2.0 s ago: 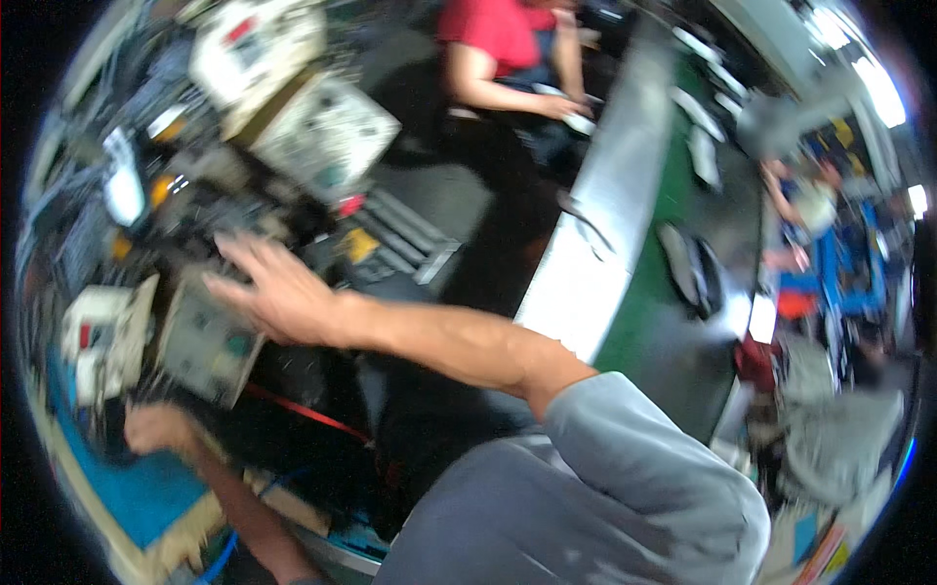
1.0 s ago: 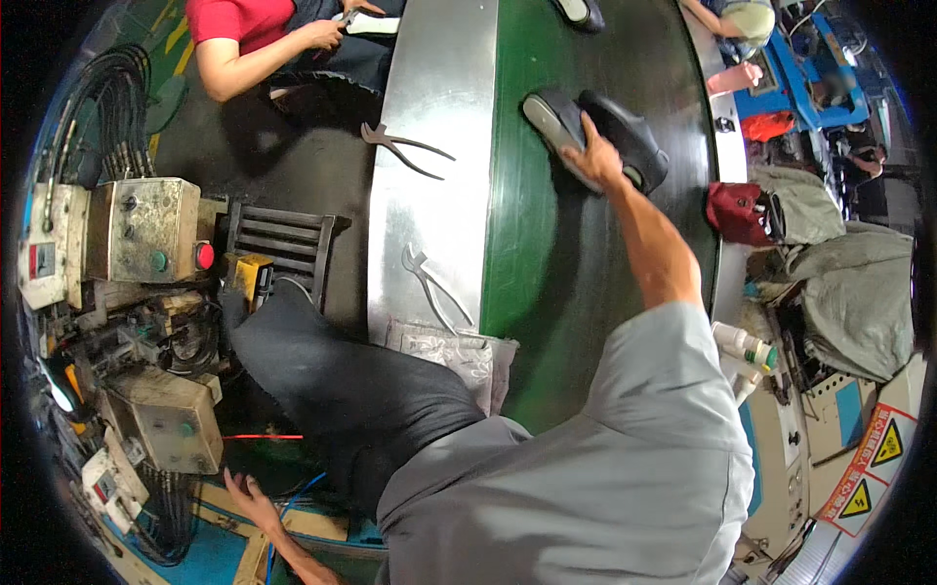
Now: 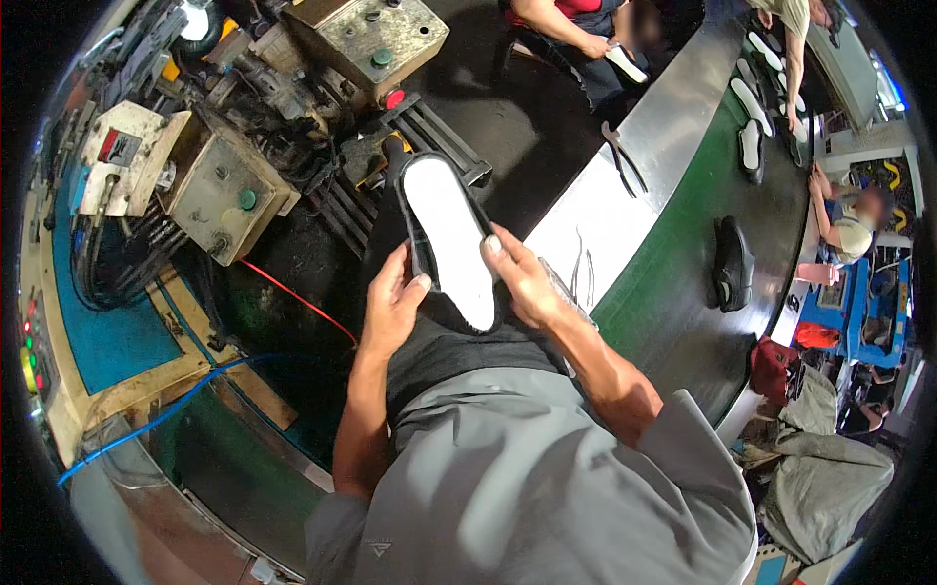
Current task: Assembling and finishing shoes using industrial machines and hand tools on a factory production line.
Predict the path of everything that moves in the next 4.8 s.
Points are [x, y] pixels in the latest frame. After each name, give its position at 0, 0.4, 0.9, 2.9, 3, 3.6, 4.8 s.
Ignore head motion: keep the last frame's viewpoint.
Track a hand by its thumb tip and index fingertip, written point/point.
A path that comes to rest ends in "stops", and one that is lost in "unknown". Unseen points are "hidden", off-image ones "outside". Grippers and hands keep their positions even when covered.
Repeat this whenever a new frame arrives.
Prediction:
black shoe with white insole: [447, 241] [428, 272] [429, 271] [467, 261] [467, 261] [466, 252] [453, 231]
left hand: [424, 269]/[410, 230] [392, 225]/[396, 183] [402, 223]/[393, 188] [441, 210]/[433, 181] [441, 210]/[432, 180] [460, 279]/[444, 249] [404, 196]/[406, 185]
right hand: [489, 238]/[478, 222] [426, 276]/[443, 201] [413, 266]/[415, 192] [449, 212]/[448, 178] [449, 213]/[448, 178] [487, 278]/[504, 238] [488, 313]/[462, 279]

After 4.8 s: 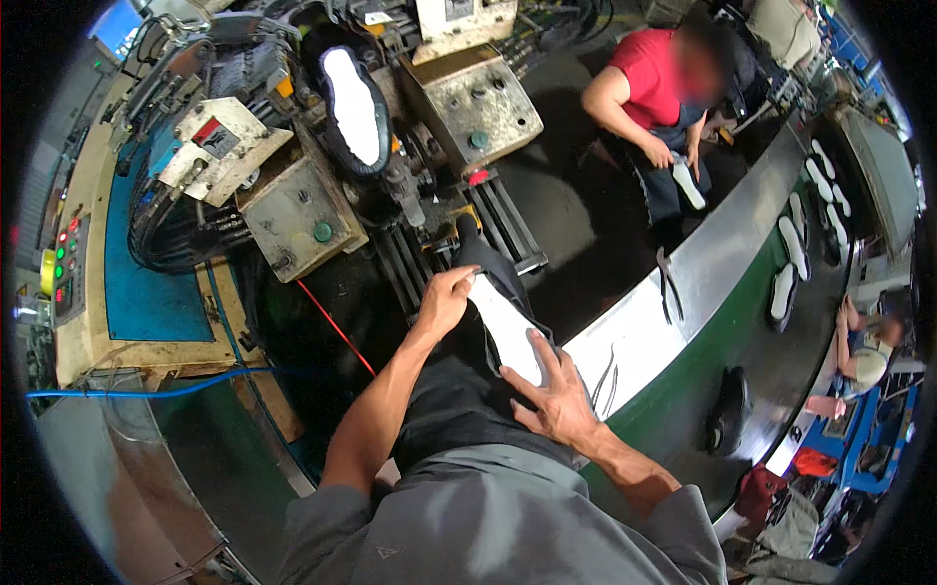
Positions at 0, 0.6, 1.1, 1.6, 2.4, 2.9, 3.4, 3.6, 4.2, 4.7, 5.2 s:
black shoe with white insole: [353, 108] [349, 108] [284, 241] [318, 312] [362, 341] [397, 315] [403, 308] [385, 285] [507, 339] [485, 366] [352, 403]
black shoe with white insole: [508, 328] [491, 190] [359, 80] [348, 89] [344, 93] [319, 42] [314, 35] [322, 60] stops
left hand: [471, 279]/[475, 268] [334, 104]/[343, 101] [250, 287]/[302, 244] [293, 340]/[329, 310] [334, 353]/[370, 336] [376, 321]/[387, 310] [377, 310]/[388, 303] [362, 306]/[376, 275] [502, 368]/[480, 303] [484, 407]/[453, 336] [354, 408]/[329, 394]
right hand: [518, 405]/[505, 371] [499, 291]/[493, 235] [369, 155]/[357, 112] [351, 163]/[342, 121] [347, 168]/[334, 121] [308, 94]/[305, 61] [295, 90]/[297, 53] [347, 130]/[350, 90] [533, 317]/[504, 313] [514, 288]/[491, 269] [485, 319]/[476, 312]

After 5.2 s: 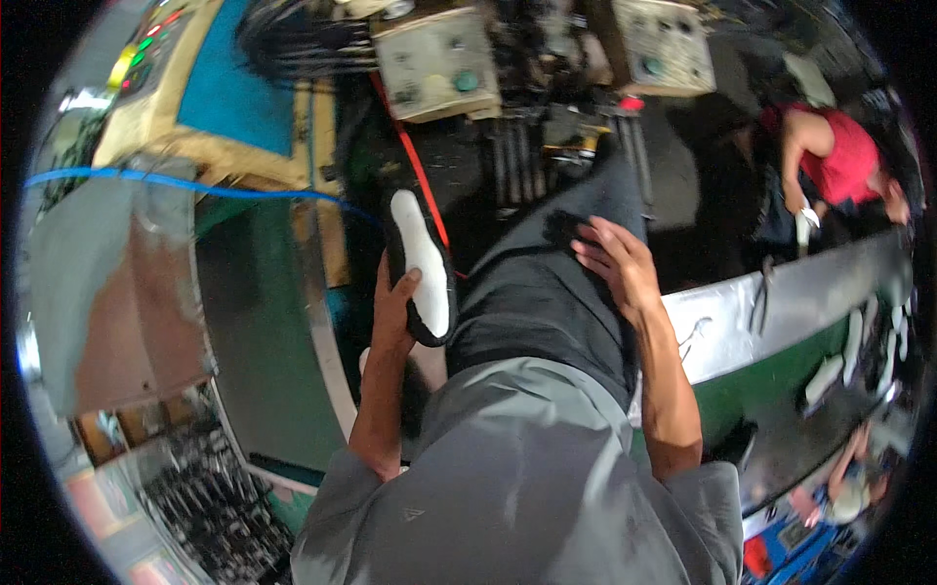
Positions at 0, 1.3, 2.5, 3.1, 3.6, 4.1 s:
black shoe with white insole: [736, 443] [725, 455] [685, 290] [649, 294] [649, 297] [638, 290]
left hand: [419, 273]/[394, 251] [609, 216]/[614, 207] [698, 252]/[705, 186] [627, 251]/[640, 179] [628, 245]/[641, 187] [625, 225]/[642, 183]
right hand: [605, 229]/[591, 221] [746, 437]/[757, 446] [647, 318]/[665, 282] [618, 271]/[659, 201] [619, 263]/[651, 199] [612, 247]/[643, 197]

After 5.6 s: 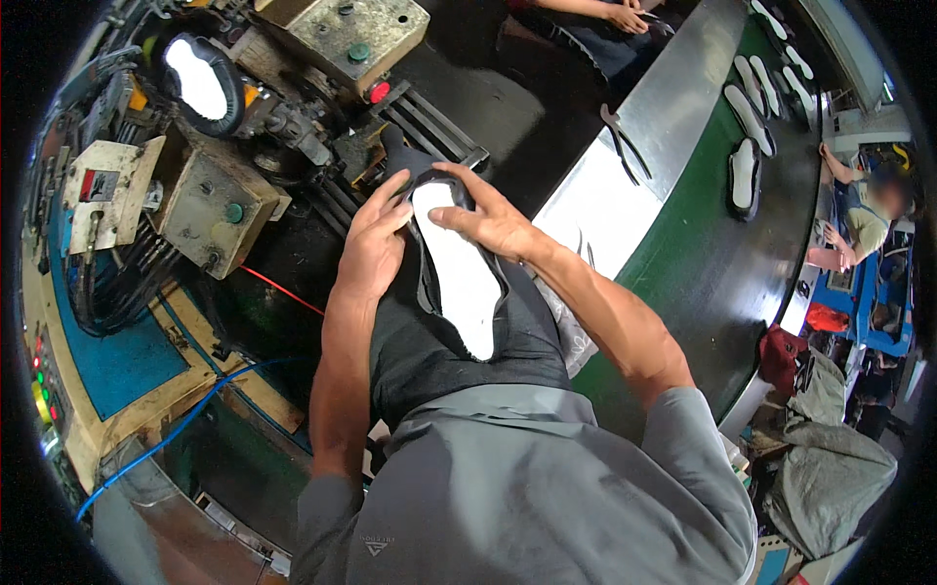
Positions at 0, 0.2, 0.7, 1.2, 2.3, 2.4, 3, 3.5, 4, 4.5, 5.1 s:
black shoe with white insole: [199, 82] [199, 82] [199, 82] [199, 82] [199, 82] [199, 82] [199, 82] [170, 116] [205, 285] [241, 301] [276, 288]
black shoe with white insole: [458, 266] [460, 268] [455, 264] [452, 260] [455, 228] [455, 227] [460, 177] [210, 45] [174, 56] [167, 74] [160, 62]
left hand: [404, 204]/[415, 176] [410, 216]/[420, 190] [425, 209]/[421, 179] [444, 292]/[428, 256] [389, 170]/[390, 160] [388, 170]/[389, 161] [204, 177]/[218, 166] [156, 154]/[189, 126] [208, 339]/[230, 286] [238, 342]/[254, 292] [267, 323]/[285, 280]
right hand: [431, 214]/[433, 170] [439, 215]/[437, 175] [447, 202]/[440, 170] [479, 283]/[494, 246] [472, 323]/[449, 277] [472, 323]/[447, 277] [491, 282]/[470, 231] [293, 155]/[243, 100] [227, 122]/[199, 88] [225, 146]/[193, 108] [202, 124]/[176, 89]

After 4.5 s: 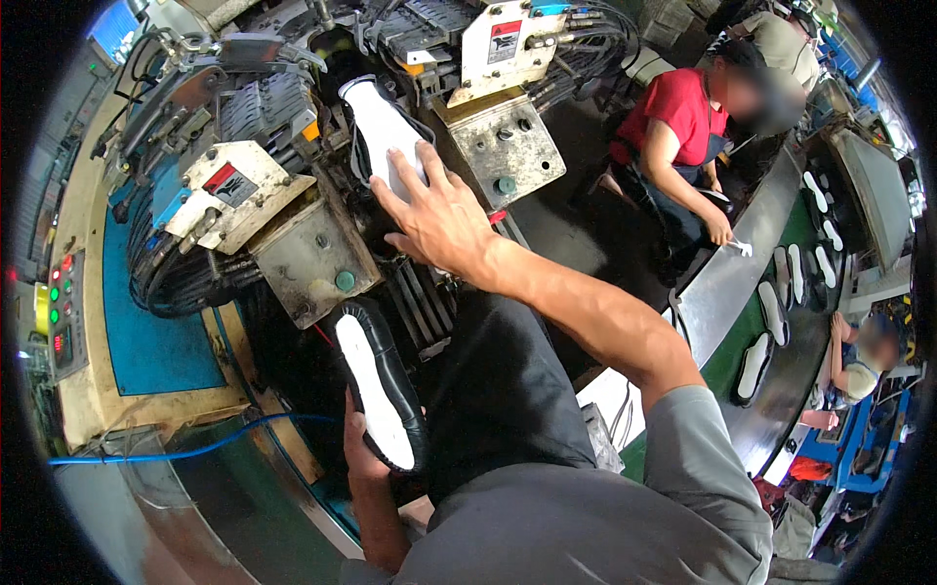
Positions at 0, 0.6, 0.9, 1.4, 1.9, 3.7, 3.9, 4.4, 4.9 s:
black shoe with white insole: [376, 388] [403, 383] [422, 359] [427, 347] [508, 379] [530, 391] [530, 391] [417, 428] hidden
black shoe with white insole: [387, 143] [372, 116] [351, 77] [350, 62] [365, 109] stops
silver lasting pliers: [628, 407] [628, 407] [628, 407] [628, 407] [628, 407] [610, 326] [576, 323] [520, 361] [509, 366]
left hand: [353, 416]/[367, 372] [382, 408]/[393, 369] [403, 381]/[409, 351] [400, 371]/[416, 343] [496, 407]/[481, 348] [529, 434]/[505, 373] [523, 436]/[504, 378] [428, 458]/[390, 419] [260, 449]/[256, 443]
right hand: [393, 235]/[377, 180] [371, 195]/[357, 143] [349, 141]/[338, 97] [334, 134]/[323, 91] [542, 310]/[524, 283] [580, 361]/[590, 353] [580, 340]/[588, 329] [531, 384]/[537, 370] [527, 384]/[531, 373]

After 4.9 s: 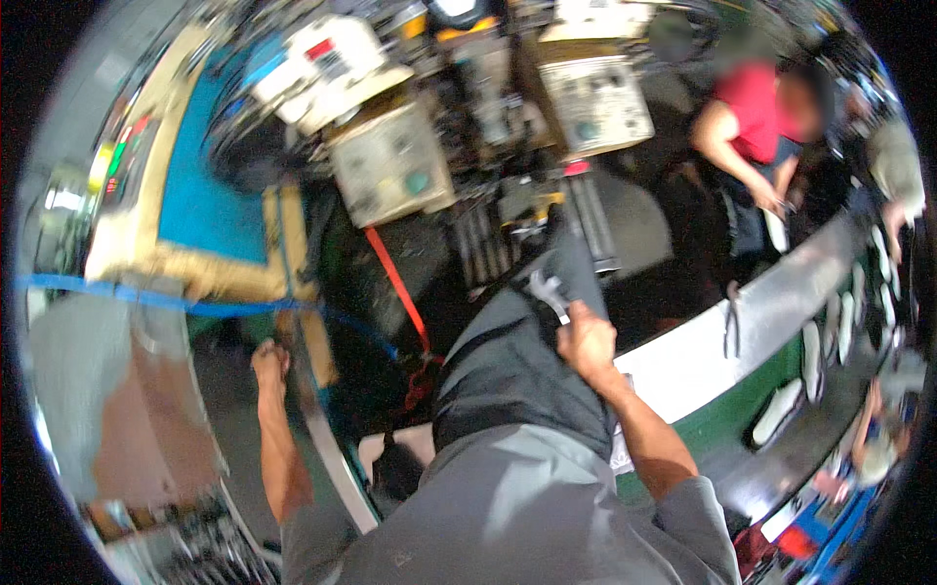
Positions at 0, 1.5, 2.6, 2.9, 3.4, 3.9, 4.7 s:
black shoe with white insole: [460, 12] [544, 156] [574, 325] stops
silver lasting pliers: [555, 301] [590, 303] [614, 315] [607, 307] [604, 305] [612, 312] [602, 299]
left hand: [279, 343]/[277, 338] [515, 204]/[486, 134] [568, 328]/[548, 277] [574, 333]/[546, 273] stops
right hand: [568, 329]/[575, 318] [580, 321]/[589, 316] [605, 338]/[612, 347] [603, 331]/[616, 333] [634, 325]/[633, 304] [619, 334]/[631, 334] [590, 318]/[605, 323]

